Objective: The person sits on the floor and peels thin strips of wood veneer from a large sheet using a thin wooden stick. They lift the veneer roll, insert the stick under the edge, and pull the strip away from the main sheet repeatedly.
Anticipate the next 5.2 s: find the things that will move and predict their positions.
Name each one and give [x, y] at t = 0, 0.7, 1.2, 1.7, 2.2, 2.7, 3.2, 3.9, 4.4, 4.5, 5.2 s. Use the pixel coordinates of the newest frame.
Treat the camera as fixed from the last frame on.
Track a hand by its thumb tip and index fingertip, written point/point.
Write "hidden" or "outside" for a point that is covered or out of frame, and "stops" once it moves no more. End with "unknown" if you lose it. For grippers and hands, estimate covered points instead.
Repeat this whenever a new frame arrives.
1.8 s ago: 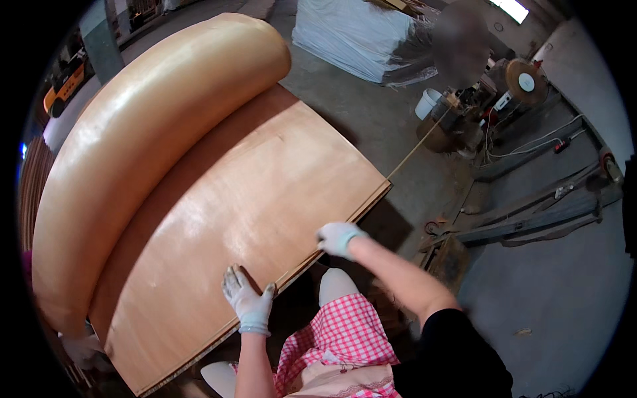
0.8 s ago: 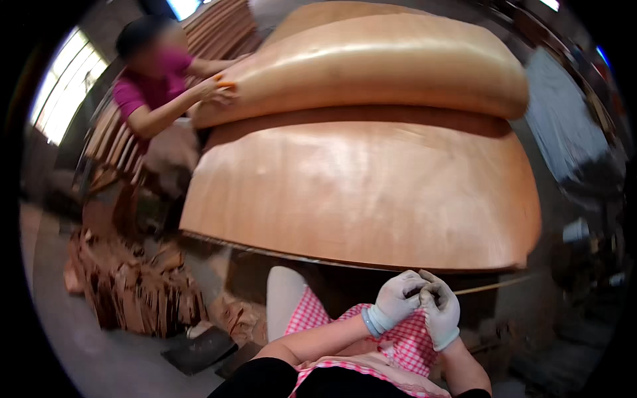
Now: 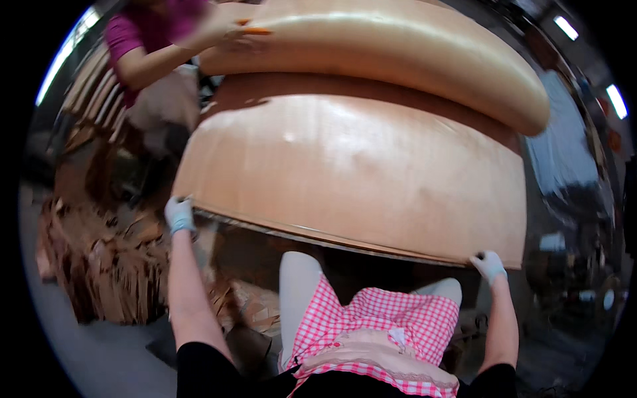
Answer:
thin brown veneer tape strip: [323, 237] [495, 260] [528, 265] [527, 275] [534, 284] [531, 285] [526, 280] [529, 278] [521, 278] [523, 276] [519, 280]
split wood veneer sheet: hidden hidden hidden [548, 227] [548, 227] [548, 227] [545, 227] [566, 190] [544, 143] [555, 162] [513, 98]
left hand: [188, 197]/[184, 198] [426, 252]/[420, 211] unknown
right hand: [471, 259]/[476, 258] [453, 256]/[455, 255] [510, 263]/[509, 263] [477, 282]/[477, 279] [478, 294]/[477, 290] [491, 288]/[487, 287] [485, 287]/[481, 287] [504, 281]/[501, 280] [500, 281]/[497, 281] [503, 280]/[499, 279] [497, 283]/[494, 283]

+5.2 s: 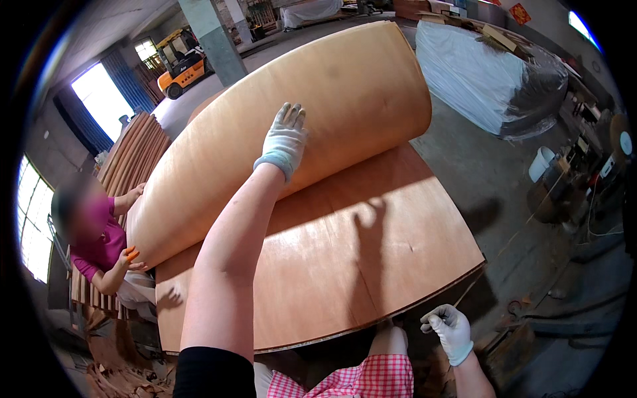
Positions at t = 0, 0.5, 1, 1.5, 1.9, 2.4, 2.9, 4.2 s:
thin brown veneer tape strip: [468, 291] [468, 291] [472, 290] [470, 289] [491, 286] [488, 298] [491, 316] [404, 190]
split wood veneer sheet: [309, 129] [306, 130] [306, 132] [233, 191] [302, 250] stops
left hand: [300, 140]/[303, 128] [296, 158]/[303, 128] [298, 163]/[304, 128] [325, 191]/[316, 176] [270, 326]/[263, 311] [308, 344]/[304, 322] [384, 354]/[391, 344] [319, 211]/[314, 210]
right hand: [431, 317]/[431, 316] [427, 320]/[426, 319] [425, 321]/[424, 319] [424, 321]/[422, 320] [452, 302]/[449, 298] [436, 329]/[442, 301] [392, 360]/[395, 322] [355, 205]/[362, 206]

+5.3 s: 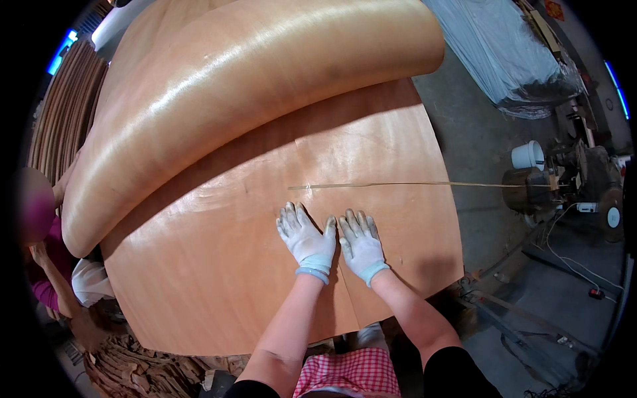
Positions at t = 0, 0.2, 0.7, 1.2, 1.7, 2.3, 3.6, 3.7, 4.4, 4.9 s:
thin brown veneer tape strip: [398, 183] [398, 183] [422, 202] [355, 186] [346, 186] [434, 236] [407, 259] [407, 260] [420, 258] [443, 250]
left hand: [328, 220]/[296, 204] [329, 220]/[296, 203] [334, 219]/[324, 204] [334, 219]/[324, 203] [333, 215]/[319, 186] [314, 218]/[307, 197] [353, 276]/[312, 260] [352, 276]/[313, 260] [350, 280]/[338, 269] [348, 263]/[318, 246]
right hand: [343, 239]/[344, 217] [363, 209]/[364, 195] [365, 206]/[367, 203] [354, 187]/[360, 190] [355, 186]/[361, 186] [359, 248]/[360, 247] [354, 269]/[357, 268] [354, 268]/[357, 268] [361, 266]/[366, 262] [368, 260]/[373, 257]

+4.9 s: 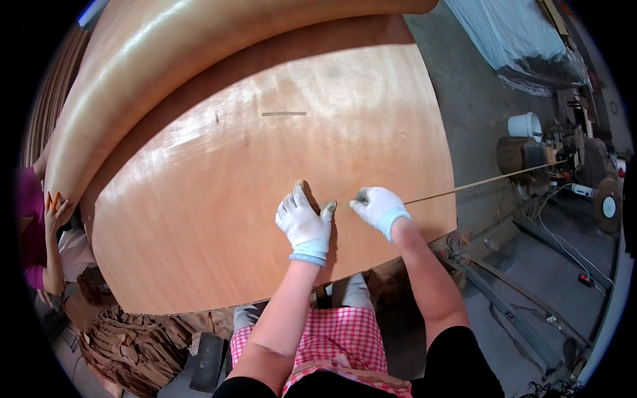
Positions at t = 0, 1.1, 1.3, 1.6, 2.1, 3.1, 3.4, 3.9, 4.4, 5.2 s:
thin brown veneer tape strip: [438, 194] [410, 296] [376, 307] [297, 312] [223, 298] [191, 292] [201, 290] [242, 284] [383, 248] [494, 207]
left hand: [331, 205]/[299, 184] [286, 302]/[291, 294] [250, 312]/[253, 306] [203, 312]/[204, 305] [156, 300]/[156, 297] [131, 289]/[132, 291] [131, 290]/[131, 289] [122, 295]/[115, 309] [284, 264]/[254, 237] [268, 267]/[239, 240]
right hand: [354, 202]/[360, 201] [300, 316]/[306, 305] [277, 324]/[275, 306] [331, 314]/[328, 298] [335, 280]/[343, 270] [319, 268]/[328, 266] [315, 266]/[328, 257] [323, 261]/[341, 252] [320, 259]/[328, 249] [456, 204]/[461, 200]

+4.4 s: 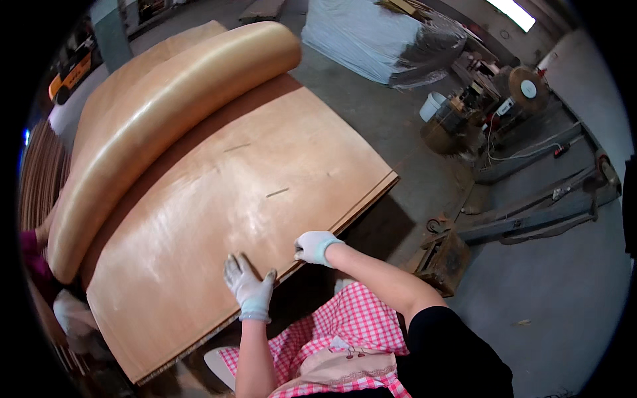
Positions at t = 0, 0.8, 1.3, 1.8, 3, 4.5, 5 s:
thin brown veneer tape strip: [343, 219] [423, 156] [353, 213] [416, 170] [383, 224] [296, 314] [327, 277]
left hand: [271, 272]/[238, 252] [259, 282]/[227, 260] [262, 278]/[230, 257] [216, 288]/[190, 287] [242, 295]/[222, 282] [283, 318]/[279, 314] [250, 282]/[243, 273]
right hand: [299, 254]/[305, 248] [393, 174]/[397, 171] [355, 220]/[352, 207] [397, 182]/[399, 184] [323, 280]/[327, 280] [301, 316]/[300, 312] [340, 278]/[342, 279]

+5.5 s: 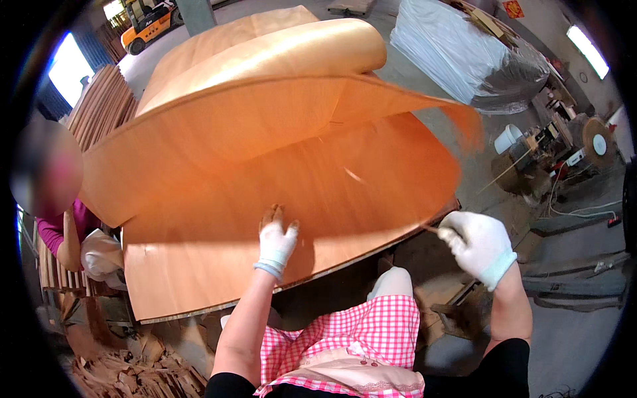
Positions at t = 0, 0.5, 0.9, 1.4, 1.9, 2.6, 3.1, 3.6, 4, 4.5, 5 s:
thin brown veneer tape strip: [433, 229] [370, 185] [329, 150] [311, 157] [317, 157] [320, 169] [321, 207] [339, 203] [347, 199] [348, 201] [356, 199]
left hand: [296, 223]/[281, 207] [334, 193]/[320, 173] [274, 173]/[265, 167] [312, 170]/[298, 155] [313, 171]/[301, 158] [319, 170]/[311, 156] [308, 209]/[274, 194] [310, 214]/[275, 197] [311, 213]/[275, 197] [329, 216]/[296, 197] [346, 219]/[338, 203]
right hand: [443, 234]/[444, 232] [382, 182]/[387, 182] [333, 145]/[338, 152] [315, 157]/[320, 162] [326, 154]/[332, 158] [325, 169]/[329, 173] [326, 205]/[333, 211] [353, 196]/[360, 201] [365, 195]/[369, 199] stops

